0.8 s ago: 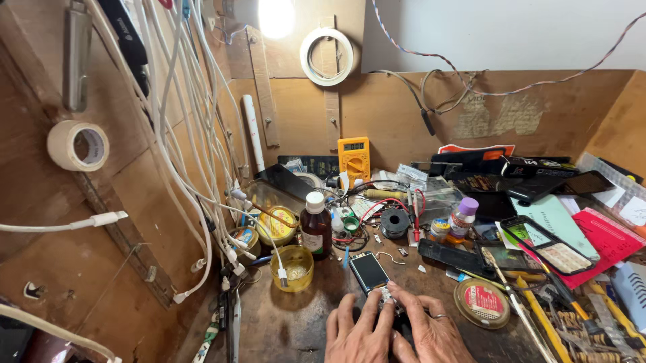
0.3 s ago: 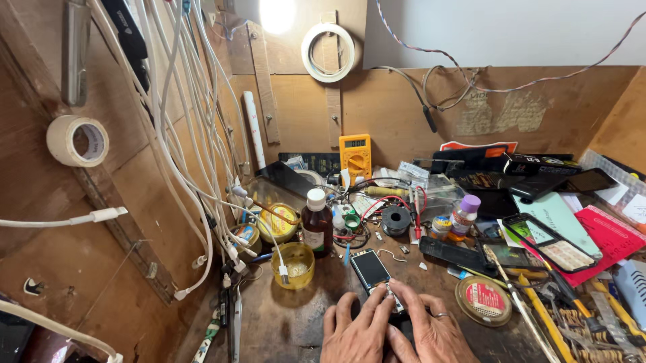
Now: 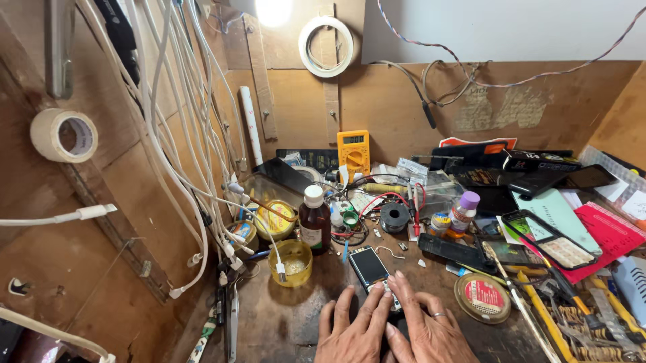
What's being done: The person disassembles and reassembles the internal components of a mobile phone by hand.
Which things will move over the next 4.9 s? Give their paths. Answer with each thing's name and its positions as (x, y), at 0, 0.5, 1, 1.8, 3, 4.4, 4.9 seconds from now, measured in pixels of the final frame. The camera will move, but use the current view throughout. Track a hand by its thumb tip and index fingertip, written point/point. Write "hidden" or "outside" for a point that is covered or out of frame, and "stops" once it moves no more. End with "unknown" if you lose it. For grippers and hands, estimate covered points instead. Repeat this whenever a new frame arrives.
right hand: (392, 332)/(401, 272) (394, 331)/(399, 274) (394, 330)/(399, 273) (392, 325)/(396, 273) (394, 323)/(392, 276) (423, 320)/(418, 279) (424, 325)/(417, 278)

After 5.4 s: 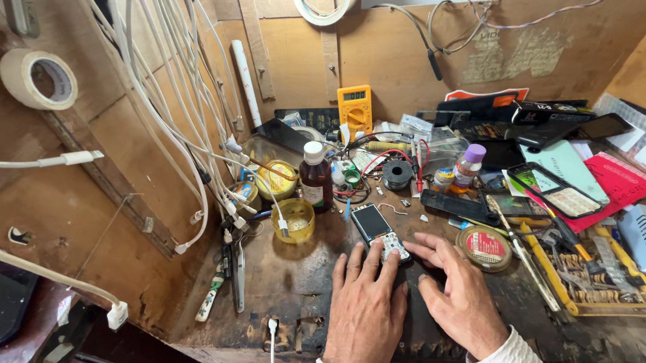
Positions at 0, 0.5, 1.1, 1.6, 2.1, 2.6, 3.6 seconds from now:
left hand: (402, 289)/(391, 250) (395, 293)/(389, 250) (394, 296)/(359, 239) (395, 296)/(374, 244) (395, 294)/(375, 243) (397, 294)/(385, 249) (400, 297)/(389, 256)
right hand: (425, 278)/(419, 234) (400, 279)/(398, 231) (400, 278)/(398, 232) (401, 280)/(399, 236) (400, 279)/(399, 237) (401, 276)/(399, 235) (399, 281)/(394, 245)

